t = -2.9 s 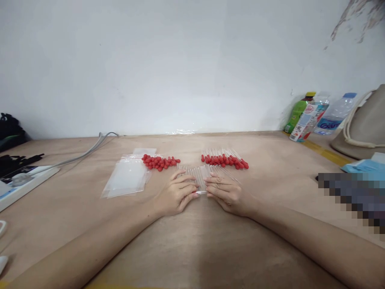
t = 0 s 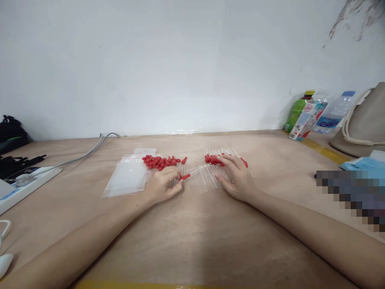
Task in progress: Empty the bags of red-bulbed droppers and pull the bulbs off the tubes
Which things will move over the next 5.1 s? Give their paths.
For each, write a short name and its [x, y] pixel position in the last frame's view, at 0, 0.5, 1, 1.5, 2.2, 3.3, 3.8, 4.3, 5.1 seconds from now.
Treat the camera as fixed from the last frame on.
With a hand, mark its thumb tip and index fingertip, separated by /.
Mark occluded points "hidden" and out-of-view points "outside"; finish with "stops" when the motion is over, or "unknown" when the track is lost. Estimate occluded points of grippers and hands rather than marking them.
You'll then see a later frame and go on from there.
red rubber bulb: [185, 177] [190, 184] [196, 187] [194, 189] [159, 168] hidden [156, 172] stops
clear dropper tube: [199, 170] [204, 184] [201, 187] [201, 189] [213, 169] hidden hidden hidden hidden
red rubber bulb: hidden hidden hidden hidden hidden hidden [206, 157] [196, 155] [191, 179]
clear dropper tube: hidden hidden hidden hidden hidden hidden hidden [200, 146] [200, 179]
left hand: [182, 180]/[183, 182] [191, 189]/[191, 184] [197, 188]/[198, 185] [195, 190]/[199, 188] [158, 169]/[162, 166] [193, 162]/[189, 163] [214, 156]/[205, 163] [196, 159]/[194, 163] [196, 184]/[197, 175]
right hand: [219, 175]/[217, 159] [210, 186]/[206, 185] [203, 188]/[198, 184] [206, 191]/[200, 189] [220, 175]/[214, 171] [211, 177]/[215, 168] [228, 200]/[226, 176] [216, 186]/[223, 174] [203, 181]/[202, 180]

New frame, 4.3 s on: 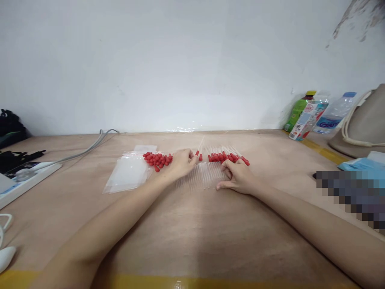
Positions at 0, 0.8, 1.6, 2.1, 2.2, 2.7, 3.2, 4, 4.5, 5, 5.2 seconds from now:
red rubber bulb: [197, 153] [192, 177] [195, 183] [171, 173] [167, 171] [147, 164] hidden hidden hidden hidden hidden
clear dropper tube: [201, 144] [200, 177] [200, 183] [205, 179] [215, 170] [201, 163] hidden hidden hidden hidden hidden
red rubber bulb: [200, 158] [200, 158] [200, 158] [200, 158] [200, 158] [200, 158] [200, 158] [195, 156] [185, 161] [191, 174] [195, 180]
clear dropper tube: hidden [198, 150] [198, 150] [198, 150] [198, 150] [198, 150] [198, 150] [199, 150] [199, 159] [203, 176] [201, 180]
left hand: [197, 157]/[194, 161] [196, 181]/[197, 173] [195, 182]/[199, 181] [187, 180]/[191, 179] [180, 176]/[183, 174] [149, 166]/[147, 164] [159, 163]/[153, 166] [200, 157]/[192, 160] [188, 164]/[184, 164] [195, 179]/[194, 172] [199, 182]/[200, 177]
right hand: [216, 184]/[223, 172] [203, 178]/[202, 178] [204, 184]/[201, 184] [214, 180]/[208, 179] [218, 174]/[213, 172] [207, 167]/[203, 165] [191, 180]/[198, 176] [184, 194]/[191, 169] [210, 171]/[213, 157] [207, 178]/[205, 176] [206, 181]/[202, 178]

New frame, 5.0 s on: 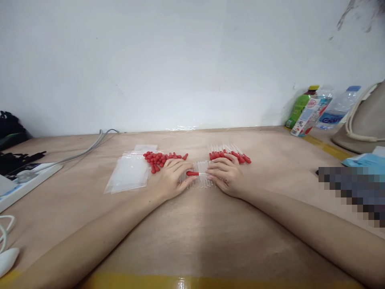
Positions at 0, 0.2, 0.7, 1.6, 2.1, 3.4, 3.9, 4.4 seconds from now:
red rubber bulb: [192, 173] [196, 178] [197, 182] [162, 170] [146, 165] hidden hidden hidden
clear dropper tube: [204, 174] [202, 178] [202, 182] [211, 170] [202, 160] hidden hidden hidden
red rubber bulb: hidden hidden hidden hidden hidden [223, 152] [219, 146] [206, 174]
clear dropper tube: hidden hidden hidden hidden hidden hidden [208, 144] [197, 174]
left hand: [196, 178]/[195, 170] [200, 181]/[201, 176] [200, 182]/[201, 180] [183, 175]/[185, 173] [152, 167]/[145, 166] [185, 169]/[185, 170] [185, 167]/[187, 163] [194, 176]/[196, 173]
right hand: [208, 176]/[206, 174] [207, 179]/[203, 176] [207, 183]/[201, 181] [219, 175]/[211, 172] [208, 163]/[203, 163] [216, 156]/[217, 157] [219, 150]/[215, 145] [212, 174]/[206, 171]

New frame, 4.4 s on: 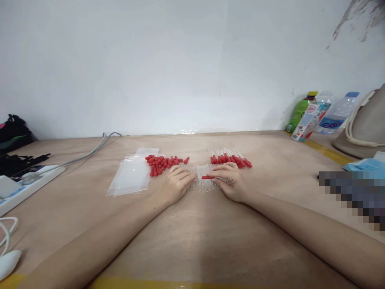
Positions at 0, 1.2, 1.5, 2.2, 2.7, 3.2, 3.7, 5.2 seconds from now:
red rubber bulb: [208, 177] [205, 186] [209, 185] [233, 168] stops
clear dropper tube: [198, 177] [199, 185] [200, 185] [182, 164] hidden hidden hidden hidden
red rubber bulb: hidden hidden hidden hidden hidden hidden [234, 156] [205, 182]
left hand: [196, 179]/[197, 177] [195, 185]/[197, 186] [192, 184]/[195, 183] [176, 172]/[181, 169] [185, 180]/[184, 176] [182, 175]/[184, 173] [183, 175]/[184, 175] [199, 181]/[201, 181]
right hand: [213, 178]/[207, 174] [207, 184]/[203, 185] [213, 181]/[209, 182] [234, 171]/[233, 171] [229, 167]/[231, 172] [228, 154]/[230, 157] [229, 154]/[229, 160] [205, 183]/[202, 180]

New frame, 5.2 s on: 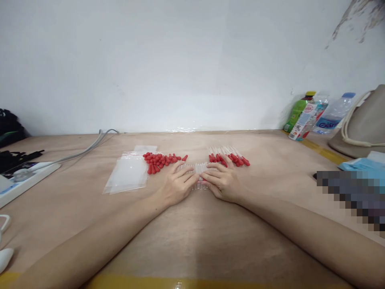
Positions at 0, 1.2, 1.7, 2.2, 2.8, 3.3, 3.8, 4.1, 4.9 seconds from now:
red rubber bulb: [203, 180] [205, 184] [206, 183] [204, 181] [224, 162] [234, 163] [232, 165] stops
clear dropper tube: [199, 179] [200, 182] [200, 182] [200, 179] [179, 164] [178, 162] hidden hidden hidden
left hand: [197, 179]/[199, 178] [197, 185]/[200, 182] [197, 184]/[200, 182] [196, 182]/[200, 180] [179, 169]/[181, 169] [171, 168]/[177, 163] [180, 176]/[183, 168] [179, 175]/[182, 168] [183, 173]/[187, 165]
right hand: [203, 180]/[200, 178] [213, 186]/[203, 181] [213, 184]/[204, 181] [204, 182]/[201, 178] [227, 168]/[222, 165] [234, 163]/[235, 163] [236, 165]/[235, 167] [232, 165]/[231, 167] [237, 151]/[236, 152]

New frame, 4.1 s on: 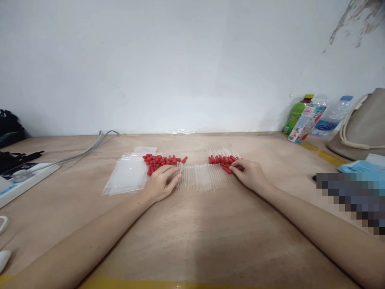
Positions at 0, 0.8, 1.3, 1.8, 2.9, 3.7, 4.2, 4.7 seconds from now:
red rubber bulb: hidden [234, 152] [205, 176] [203, 179] [236, 159] [238, 161] [235, 164] [237, 164]
clear dropper tube: hidden [225, 144] [196, 176] [199, 179] [178, 162] hidden hidden hidden
left hand: [179, 176]/[182, 170] [182, 174]/[187, 167] [194, 177]/[197, 173] [195, 181]/[200, 180] [172, 168]/[177, 161] [185, 194]/[189, 172] [182, 186]/[188, 172] [181, 180]/[186, 171]
right hand: [232, 167]/[231, 169] [236, 153]/[236, 154] [210, 177]/[207, 175] [204, 182]/[200, 181] [236, 158]/[234, 156] [239, 163]/[238, 161] [235, 161]/[233, 163] [241, 167]/[237, 163]

